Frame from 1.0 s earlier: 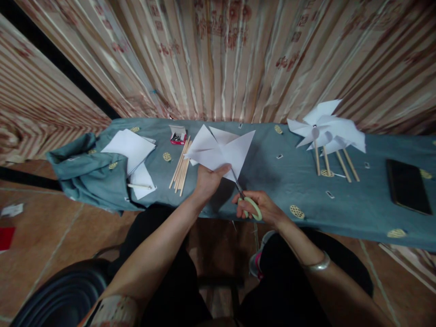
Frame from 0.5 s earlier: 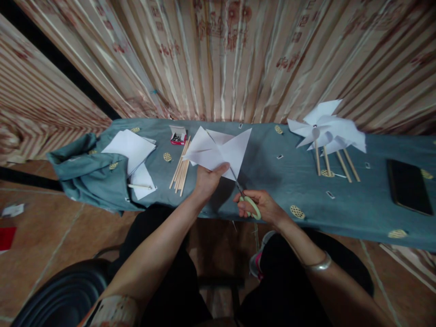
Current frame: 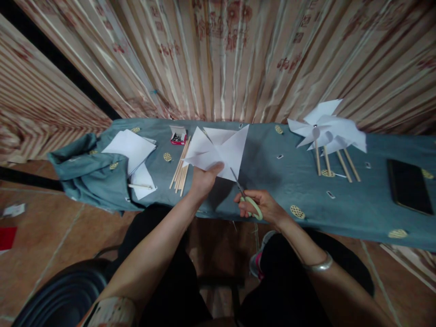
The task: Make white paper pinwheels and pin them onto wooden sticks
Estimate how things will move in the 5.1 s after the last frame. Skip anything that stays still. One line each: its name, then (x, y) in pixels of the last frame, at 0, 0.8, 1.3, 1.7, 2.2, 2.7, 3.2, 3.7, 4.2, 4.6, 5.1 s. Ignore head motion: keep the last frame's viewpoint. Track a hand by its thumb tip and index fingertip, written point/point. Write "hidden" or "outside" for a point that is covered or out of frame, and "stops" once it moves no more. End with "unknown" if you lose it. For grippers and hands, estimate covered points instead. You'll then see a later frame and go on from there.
white paper square with diagonal cuts: (217, 152) (221, 153) (223, 155) (228, 157) (230, 159) (230, 161) (229, 162) (223, 157) (236, 171) (234, 174) (234, 174)
green-handled scissors: (244, 196) (243, 196) (244, 195) (246, 195) (247, 194) (248, 195) (247, 194) (275, 191) (291, 176) (292, 174) (288, 175)
white glue stick cap: hidden hidden hidden hidden hidden (193, 162) (193, 162) (193, 162) (193, 162) (193, 162) (207, 166)
left hand: (225, 164)/(217, 152) (226, 165)/(218, 153) (231, 169)/(223, 156) (233, 172)/(226, 163) (235, 175)/(229, 169) (236, 177)/(230, 171) (235, 176)/(229, 169) (231, 170)/(223, 157) (226, 179)/(222, 167) (190, 176)/(191, 163) (198, 166)/(200, 155)
right hand: (234, 207)/(237, 206) (234, 208)/(234, 204) (234, 206)/(235, 204) (234, 205)/(235, 201) (235, 204)/(236, 200) (234, 202)/(237, 201) (232, 201)/(234, 200) (268, 194)/(273, 187) (287, 181)/(297, 180) (289, 180)/(299, 176) (290, 180)/(295, 180)

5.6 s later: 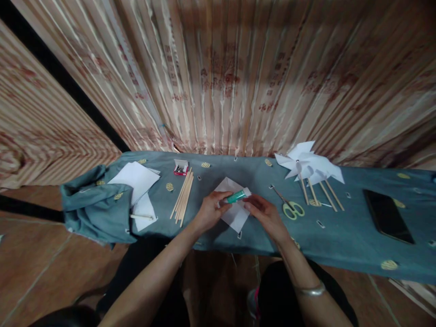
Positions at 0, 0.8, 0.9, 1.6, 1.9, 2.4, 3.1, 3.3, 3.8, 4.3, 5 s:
green and white glue stick: (238, 196) (247, 188) (247, 186) (241, 188) (239, 188) (235, 188) (233, 190) (234, 191) (238, 191) (239, 189) (234, 189)
white glue stick cap: (222, 202) hidden hidden (206, 194) stops
left hand: (228, 204)/(232, 193) (209, 197)/(215, 187) (210, 196)/(216, 186) (237, 229)/(236, 212) stops
right hand: (247, 202)/(245, 198) (248, 183)/(244, 188) (243, 186)/(243, 187) (235, 192)/(240, 194) (233, 192)/(239, 193) (230, 192)/(235, 193) (228, 196)/(233, 197) (229, 197)/(235, 197) (232, 196)/(238, 198) (233, 193)/(238, 194) (229, 195)/(235, 197)

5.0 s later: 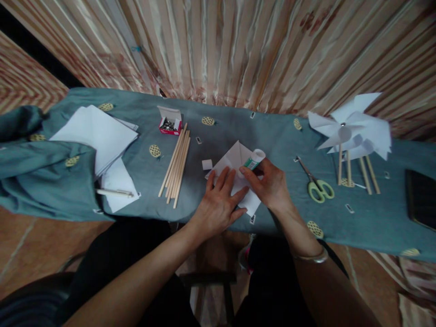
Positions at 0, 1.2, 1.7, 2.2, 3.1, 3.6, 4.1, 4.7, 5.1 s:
white paper square with diagonal cuts: (238, 176) (238, 176) (238, 176) (238, 176) (238, 176) (238, 176) (243, 174) (245, 188) (245, 186)
green and white glue stick: (253, 161) (274, 155) (265, 159) (251, 164) (239, 174) (207, 153) stops
white glue stick cap: (207, 164) (207, 164) (206, 164) (218, 170) (218, 179) (194, 159) stops
left hand: (246, 212)/(248, 188) (246, 212)/(248, 190) (207, 170)/(208, 157) (219, 176)/(222, 165) (224, 184)/(226, 172) (207, 165)/(202, 145) (240, 202)/(243, 199) (245, 217)/(247, 215) (245, 219)/(251, 212)
right hand: (241, 168)/(248, 170) (259, 159)/(262, 159) (269, 152)/(260, 158) (253, 164)/(250, 162) (238, 176)/(236, 171) (265, 184)/(259, 180) (267, 203)/(256, 190) (257, 215)/(256, 214) (254, 207)/(254, 210)

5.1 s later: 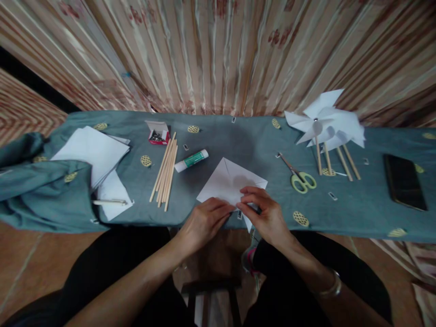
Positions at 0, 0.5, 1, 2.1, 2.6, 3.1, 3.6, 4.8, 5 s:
white paper square with diagonal cuts: (230, 185) (230, 186) (230, 184) (231, 186) (240, 191) (237, 189) stops
left hand: (230, 215)/(236, 209) (229, 209)/(235, 206) (228, 207)/(234, 204) (230, 210)/(234, 207) (223, 204)/(227, 202) (241, 222)/(240, 214) (237, 217)/(236, 217) (238, 222)/(244, 216) (238, 222)/(243, 215)
right hand: (240, 203)/(240, 206) (241, 203)/(240, 204) (245, 203)/(234, 196) (248, 196)/(232, 187) (264, 186)/(262, 176) (269, 195)/(263, 188) (268, 210)/(259, 201) (242, 194)/(240, 199) (241, 194)/(240, 199)

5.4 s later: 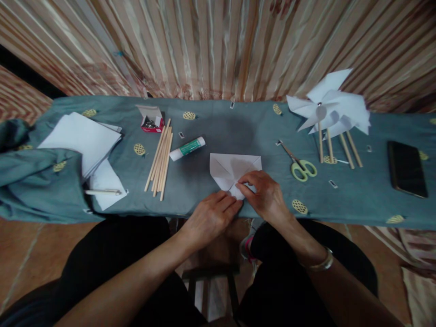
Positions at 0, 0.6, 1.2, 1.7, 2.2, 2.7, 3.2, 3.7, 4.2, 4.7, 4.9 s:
white paper square with diagonal cuts: (234, 176) (234, 176) (235, 176) (234, 175) (233, 174) (233, 173) (238, 177) (240, 181) (243, 183) (241, 180) (239, 180)
left hand: (235, 211)/(241, 204) (235, 211)/(241, 204) (236, 210)/(242, 201) (235, 209)/(242, 201) (236, 208)/(241, 202) (236, 210)/(240, 203) (234, 208)/(239, 202) (210, 182)/(217, 179) (236, 214)/(238, 206) (232, 207)/(234, 204) (232, 207)/(235, 204)
right hand: (239, 182)/(239, 187) (239, 183)/(237, 187) (241, 184)/(238, 188) (240, 185)/(234, 184) (244, 190)/(233, 185) (245, 195)/(229, 184) (253, 162)/(246, 150) (258, 173)/(257, 164) (265, 182)/(264, 175) (264, 197)/(252, 192) (251, 196)/(248, 195)

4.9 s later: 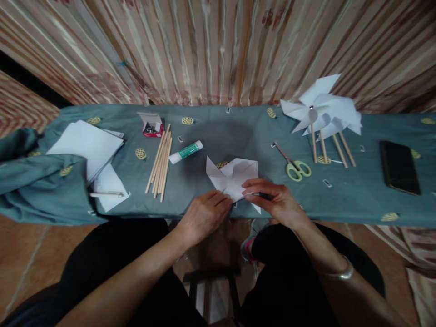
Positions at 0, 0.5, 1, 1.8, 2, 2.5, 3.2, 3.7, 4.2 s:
right hand: (247, 196)/(244, 195) (239, 188)/(237, 186) (237, 189)/(235, 191) (237, 190)/(235, 194) (237, 191)/(233, 191) (239, 191)/(229, 187) (233, 191)/(224, 185) (253, 169)/(249, 156) (255, 180)/(252, 176)

